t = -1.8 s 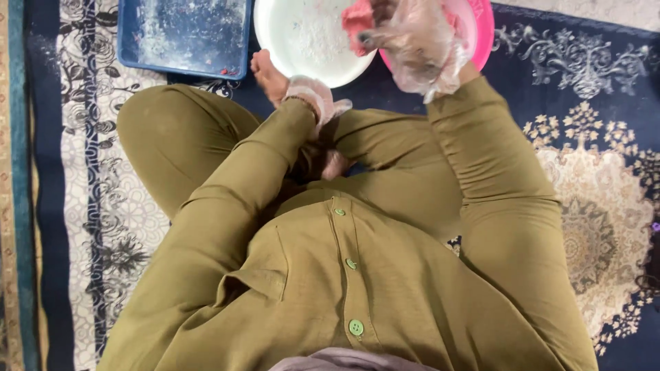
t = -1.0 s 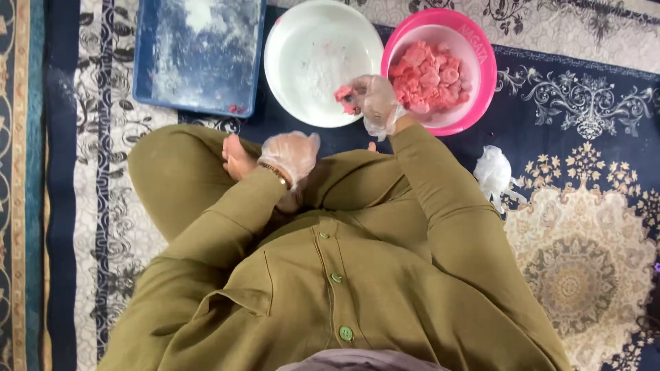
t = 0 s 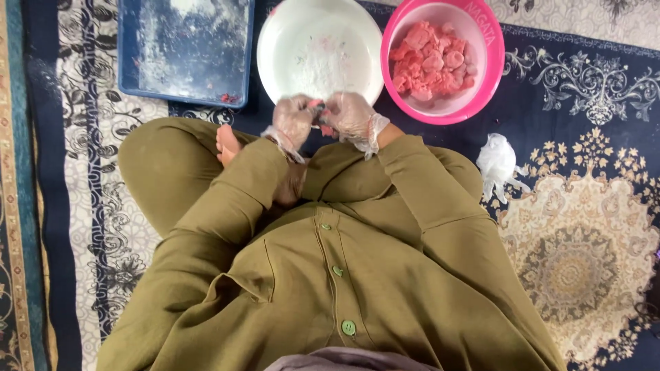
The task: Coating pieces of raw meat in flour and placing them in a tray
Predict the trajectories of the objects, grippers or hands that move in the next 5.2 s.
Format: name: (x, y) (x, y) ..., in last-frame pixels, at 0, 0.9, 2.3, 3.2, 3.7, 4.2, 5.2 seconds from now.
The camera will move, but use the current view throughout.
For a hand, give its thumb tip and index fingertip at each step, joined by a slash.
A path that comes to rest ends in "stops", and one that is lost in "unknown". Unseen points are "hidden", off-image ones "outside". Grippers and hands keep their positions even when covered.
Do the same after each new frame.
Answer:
piece of pink raw meat: (322, 116) (326, 117) (325, 99) (325, 96) (327, 93) (325, 94) (317, 94)
left hand: (317, 100)/(323, 101) (324, 118)/(326, 127) (328, 88)/(323, 106) (322, 87)/(321, 92) (331, 93)/(326, 83) (315, 95)/(319, 90) (323, 101)/(321, 94)
right hand: (320, 118)/(320, 108) (319, 111)/(319, 112) (317, 88)/(318, 87) (325, 87)/(319, 86) (325, 90)/(324, 86) (316, 104)/(320, 89) (319, 86)/(320, 96)

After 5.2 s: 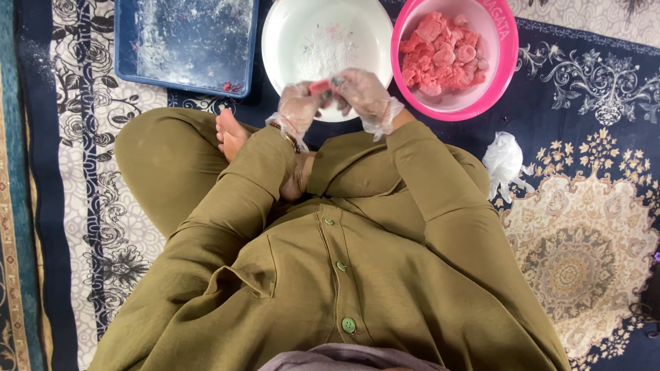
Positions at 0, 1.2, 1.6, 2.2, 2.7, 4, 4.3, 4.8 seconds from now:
piece of pink raw meat: (322, 89) (343, 74) (336, 82) (326, 79) (324, 80) (330, 82) (332, 78) (332, 85)
left hand: (328, 96)/(326, 89) (326, 121)/(313, 128) (323, 80)/(325, 82) (322, 73)/(327, 69) (327, 91)/(314, 56) (324, 73)/(327, 75) (322, 70)/(328, 75) (326, 74)/(329, 73)
right hand: (325, 81)/(325, 91) (343, 71)/(349, 85) (340, 78)/(336, 71) (328, 82)/(321, 72) (318, 88)/(318, 74) (328, 76)/(333, 77) (321, 87)/(327, 80) (325, 87)/(328, 84)

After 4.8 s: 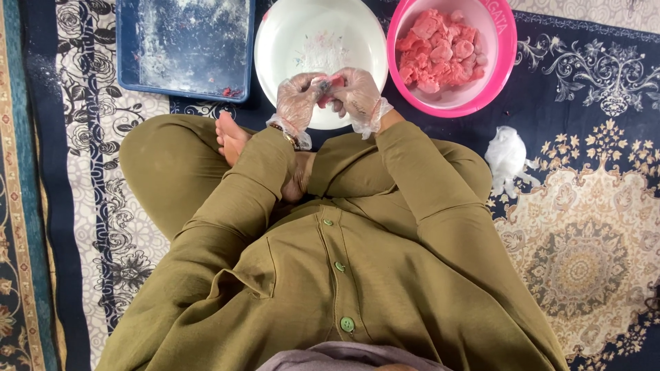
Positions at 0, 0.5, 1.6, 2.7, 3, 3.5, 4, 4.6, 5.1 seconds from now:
piece of pink raw meat: (330, 89) (328, 91) (320, 88) (325, 99) (316, 101) (326, 97) (324, 100) (330, 92) (332, 101)
left hand: (324, 78)/(327, 77) (320, 81)/(326, 79) (322, 85)/(324, 95) (325, 111)/(326, 104) (313, 105)/(316, 95) (334, 93)/(330, 87) (326, 98)/(324, 99) (331, 96)/(329, 88) (325, 92)/(325, 103)
right hand: (323, 91)/(326, 88) (322, 86)/(328, 79) (323, 99)/(321, 99) (324, 103)/(323, 97) (322, 106)/(322, 102) (325, 98)/(323, 84) (327, 100)/(323, 93) (326, 90)/(338, 91) (323, 97)/(320, 99)

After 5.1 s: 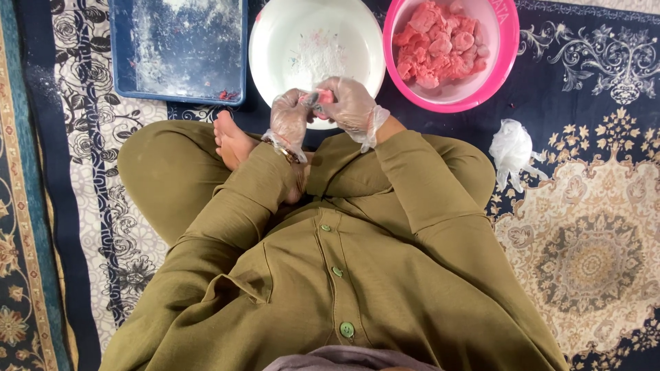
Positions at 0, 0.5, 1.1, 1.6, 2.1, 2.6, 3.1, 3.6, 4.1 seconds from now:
piece of pink raw meat: (323, 99) (315, 95) (323, 84) (315, 85) (316, 93) (314, 83) (314, 91) (313, 98) (316, 98)
left hand: (316, 90)/(317, 101) (315, 92)/(315, 91) (307, 84)/(311, 79) (319, 90)/(318, 83) (319, 86)/(319, 93) (312, 88)/(312, 76) (313, 85)/(315, 87) (305, 85)/(308, 93) (328, 95)/(323, 100)
right hand: (313, 96)/(310, 98) (322, 73)/(319, 85) (324, 87)/(326, 83) (312, 95)/(310, 86) (315, 90)/(311, 93) (316, 76)/(314, 84) (321, 94)/(316, 94) (303, 105)/(306, 96) (333, 106)/(325, 91)

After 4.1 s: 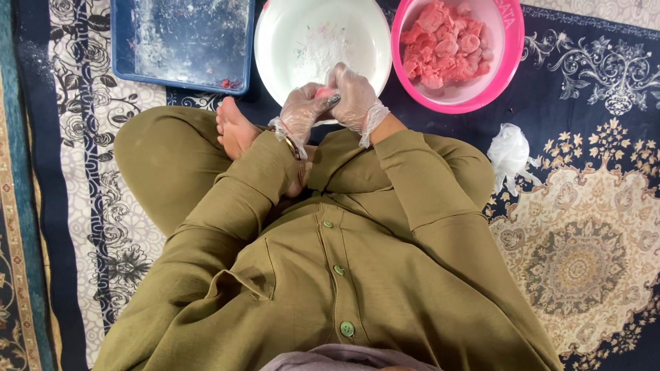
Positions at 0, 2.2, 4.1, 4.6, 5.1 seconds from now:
left hand: (337, 90)/(331, 96) (290, 95)/(346, 95) (301, 122)/(289, 71) (273, 145)/(269, 87) (276, 116)/(308, 70)
right hand: (340, 103)/(333, 87) (315, 86)/(316, 80) (293, 99)/(303, 48) (265, 106)/(292, 63) (298, 95)/(305, 46)

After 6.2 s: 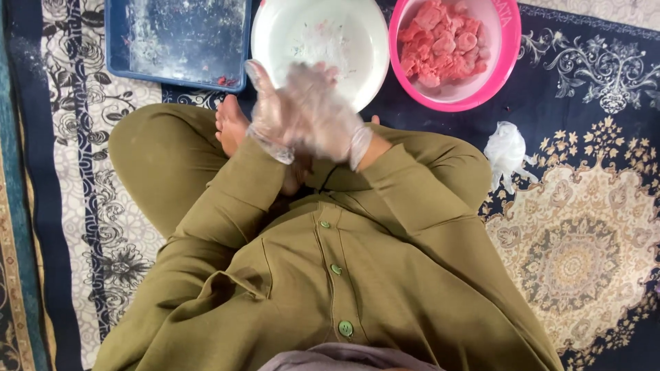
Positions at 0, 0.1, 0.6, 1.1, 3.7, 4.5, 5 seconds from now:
left hand: (254, 64)/(330, 71) (253, 64)/(328, 67) (339, 101)/(336, 102) (382, 109)/(364, 87) (365, 148)/(368, 147) (328, 100)/(321, 90) (316, 88)/(316, 96)
right hand: (309, 96)/(308, 68) (315, 96)/(299, 61) (415, 32)/(371, 7) (384, 42)/(355, 28) (381, 39)/(361, 25) (317, 99)/(323, 96) (309, 101)/(315, 100)

